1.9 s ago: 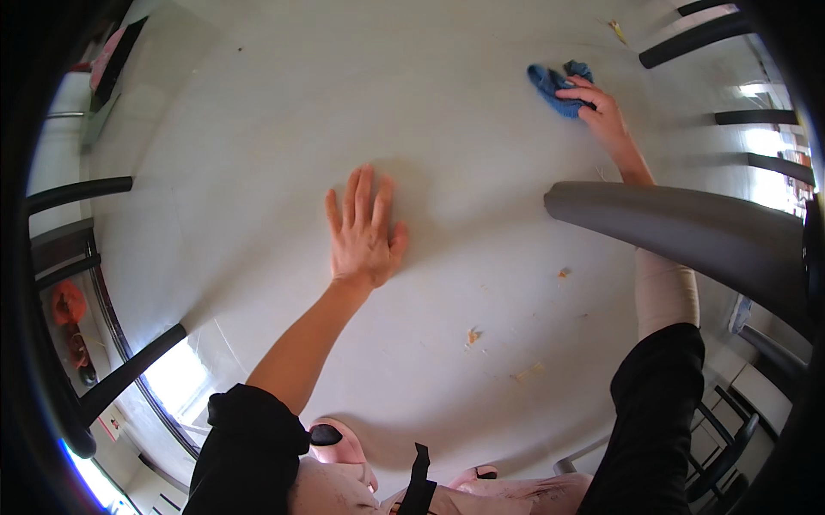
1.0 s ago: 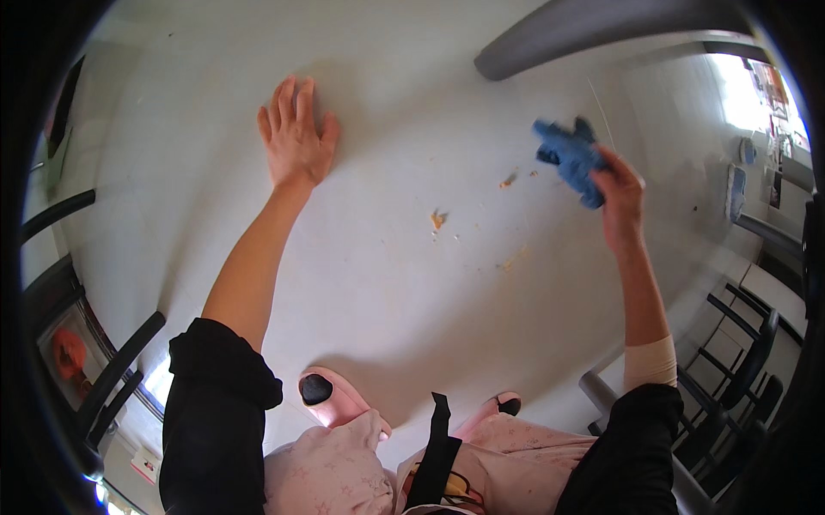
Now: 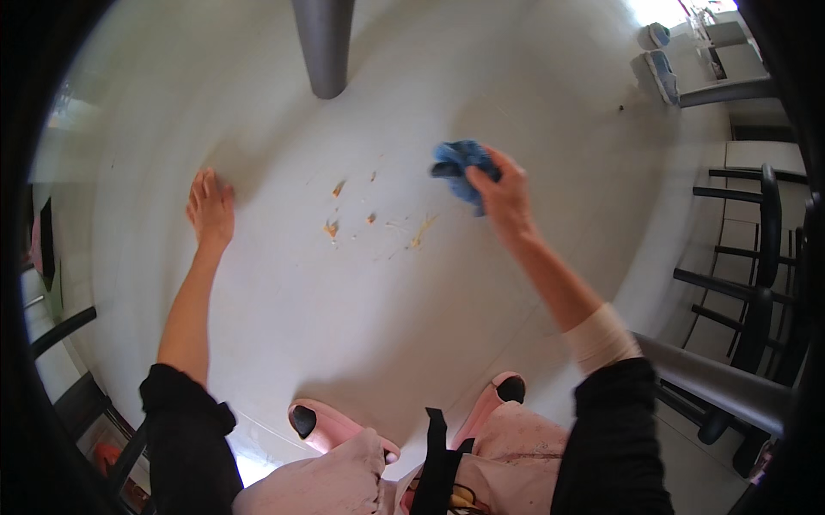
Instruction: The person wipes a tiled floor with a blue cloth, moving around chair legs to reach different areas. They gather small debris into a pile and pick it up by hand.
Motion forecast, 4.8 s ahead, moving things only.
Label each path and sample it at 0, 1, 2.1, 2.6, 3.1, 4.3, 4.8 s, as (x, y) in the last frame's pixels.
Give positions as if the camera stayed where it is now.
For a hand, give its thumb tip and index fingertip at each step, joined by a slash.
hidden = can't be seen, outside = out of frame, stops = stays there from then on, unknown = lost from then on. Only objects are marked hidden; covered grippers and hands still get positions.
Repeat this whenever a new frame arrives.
blue cloth: (463, 169) (546, 97) (492, 80) (475, 111) (540, 79) (362, 90) (453, 128)
left hand: (225, 189)/(208, 169) (257, 297)/(215, 241) (271, 298)/(226, 243) (272, 291)/(223, 239) (283, 294)/(226, 244) unknown
right hand: (472, 171)/(476, 149) (540, 116)/(546, 100) (499, 99)/(499, 80) (485, 127)/(480, 103) (529, 89)/(540, 80) (372, 110)/(358, 89) (464, 143)/(461, 118)

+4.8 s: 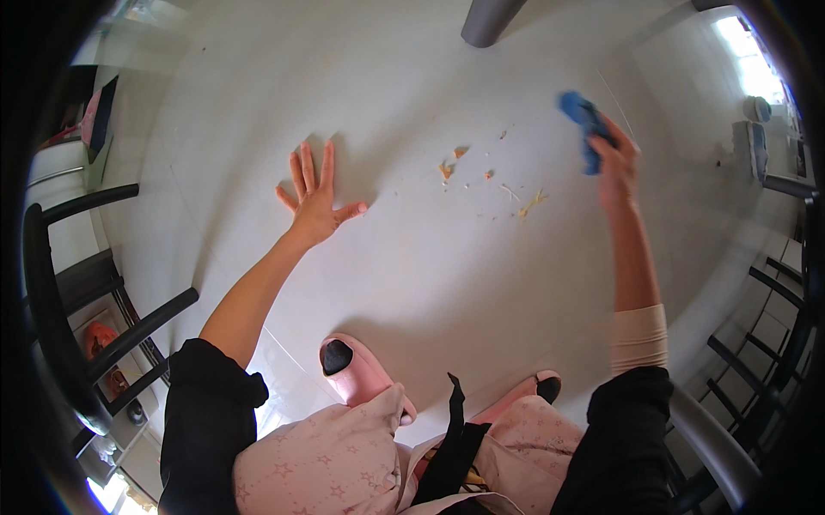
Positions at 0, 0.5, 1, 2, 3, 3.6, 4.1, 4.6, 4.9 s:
blue cloth: (584, 124) (517, 124) (657, 230) (640, 208) (648, 200) (696, 259) (673, 294) (586, 119) (500, 132)
right hand: (591, 141)/(592, 117) (523, 150)/(527, 119) (648, 234)/(658, 222) (631, 222)/(643, 213) (638, 210)/(650, 203) (689, 262)/(693, 256) (667, 292)/(671, 295) (578, 147)/(586, 118) (519, 154)/(525, 124)

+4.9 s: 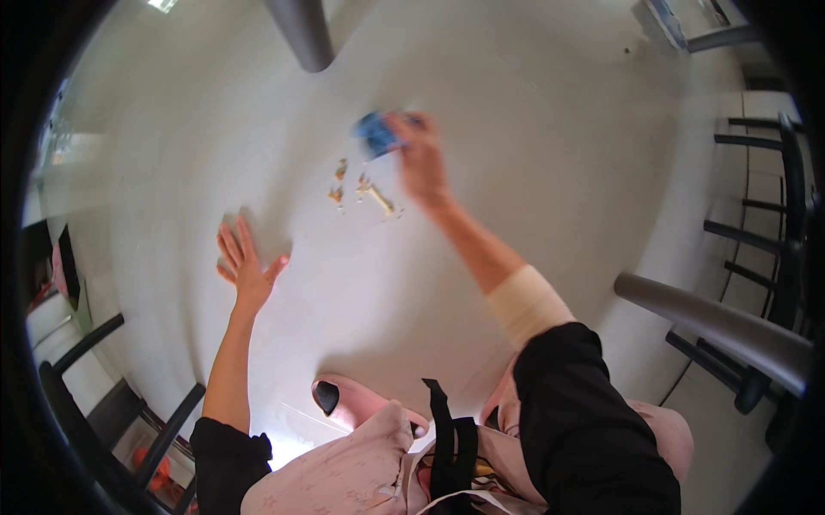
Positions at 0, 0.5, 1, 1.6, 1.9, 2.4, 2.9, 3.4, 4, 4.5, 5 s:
blue cloth: (379, 133) (624, 191) (404, 112) (296, 95) (316, 98) (329, 104) (338, 101) (343, 101) (351, 121) (351, 130) (304, 119)
left hand: (291, 256)/(239, 219) (300, 258)/(244, 219) (299, 249)/(255, 212) (221, 280)/(178, 248) (232, 282)/(185, 252) (243, 275)/(192, 245) (227, 285)/(203, 262) (161, 371)/(160, 366) (168, 213)/(163, 173) (176, 234)/(167, 182) (170, 213)/(163, 171)
right hand: (408, 142)/(397, 113) (615, 199)/(628, 191) (427, 127)/(414, 97) (311, 114)/(298, 87) (341, 119)/(316, 101) (343, 122)/(323, 95) (342, 128)/(330, 105) (331, 126)/(336, 116) (363, 135)/(335, 114) (350, 155)/(338, 137) (316, 137)/(300, 115)

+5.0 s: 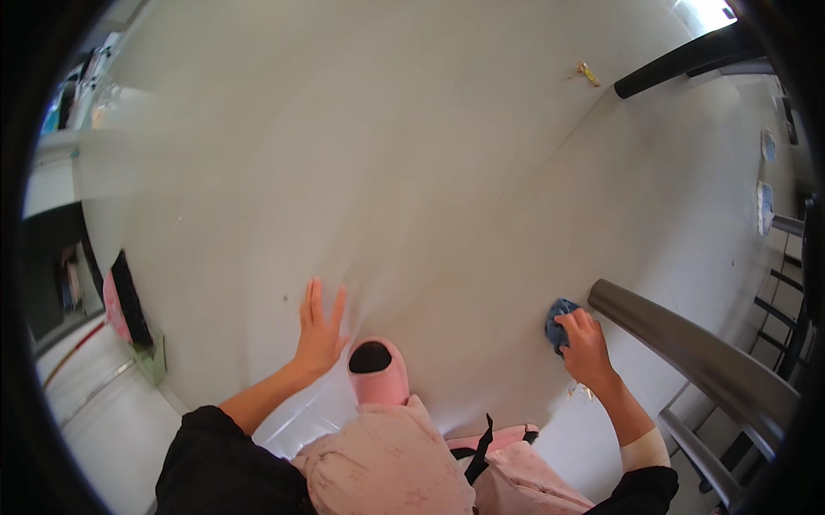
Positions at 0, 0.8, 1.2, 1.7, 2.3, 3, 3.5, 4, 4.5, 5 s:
blue cloth: (559, 322) (184, 327) (201, 323) (390, 239) (293, 206) (242, 204) (507, 245) (209, 227) (297, 71) (515, 247)
left hand: (352, 340)/(344, 292) (197, 320)/(194, 319) (209, 321)/(201, 318) (409, 260)/(407, 234) (265, 219)/(275, 190) (245, 220)/(233, 202) (485, 243)/(509, 217) (211, 230)/(200, 229) (289, 83)/(292, 63) (488, 247)/(519, 248)
right hand: (568, 345)/(562, 324) (499, 357)/(493, 356) (504, 340)/(499, 339) (526, 326)/(522, 325) (542, 341)/(540, 339) (534, 328)/(532, 326) (566, 311)/(563, 309) (547, 311)/(546, 310) (555, 314)/(552, 311) (591, 310)/(589, 306)

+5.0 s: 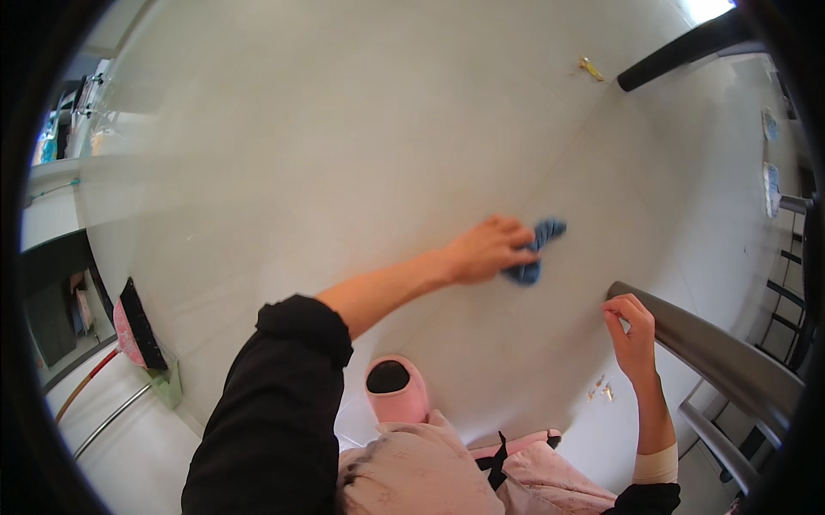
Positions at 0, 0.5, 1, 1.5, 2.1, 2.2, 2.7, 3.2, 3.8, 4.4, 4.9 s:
blue cloth: (531, 252) (287, 136) (278, 68) outside (574, 68) (577, 86) (526, 237) (545, 86) (603, 106) (538, 288) (453, 99)
yellow peel scrap: (590, 68) (590, 68) (590, 68) (590, 68) (595, 79) (595, 101) (532, 256) (504, 358) stops
left hand: (504, 254)/(535, 253) (272, 140)/(271, 122) (275, 73)/(266, 58) (381, 2)/outside (551, 56)/(587, 66) (557, 74)/(591, 87) (504, 215)/(540, 228) (551, 65)/(572, 65) (590, 102)/(608, 107) (528, 268)/(552, 275) (449, 121)/(474, 100)
right hand: (611, 312)/(609, 309) (577, 290)/(593, 250) (585, 261)/(615, 216) (575, 263)/(611, 217) (571, 256)/(608, 211) (569, 253)/(608, 210) (571, 241)/(612, 202) (562, 230)/(604, 193) (555, 234)/(600, 197) (583, 263)/(617, 233) (572, 354)/(572, 339)

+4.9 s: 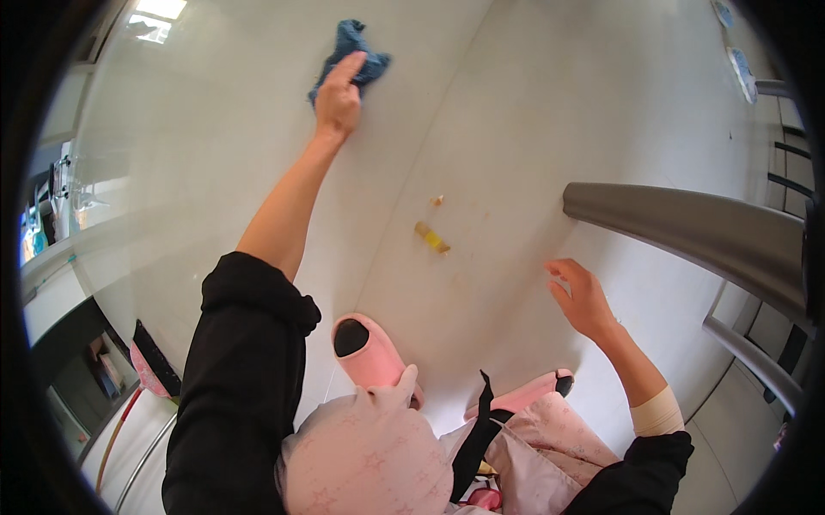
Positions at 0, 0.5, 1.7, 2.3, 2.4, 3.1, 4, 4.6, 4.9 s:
blue cloth: (351, 64) (504, 229) (424, 91) (447, 159) (410, 128) (489, 256) (487, 277) (396, 250) (531, 239)
left hand: (354, 85)/(371, 58) (476, 248)/(512, 237) (418, 126)/(445, 102) (417, 150)/(437, 116) (388, 137)/(401, 104) (481, 233)/(503, 209) (361, 165)/(376, 158) (373, 168)/(385, 163) (369, 170)/(380, 163)
right hand: (554, 282)/(550, 266) (561, 279)/(557, 264) (553, 289)/(548, 277) (574, 284)/(568, 274) (575, 285)/(569, 275) (485, 301)/(516, 213) (495, 292)/(484, 267) (413, 268)/(396, 244) (531, 257)/(532, 227)

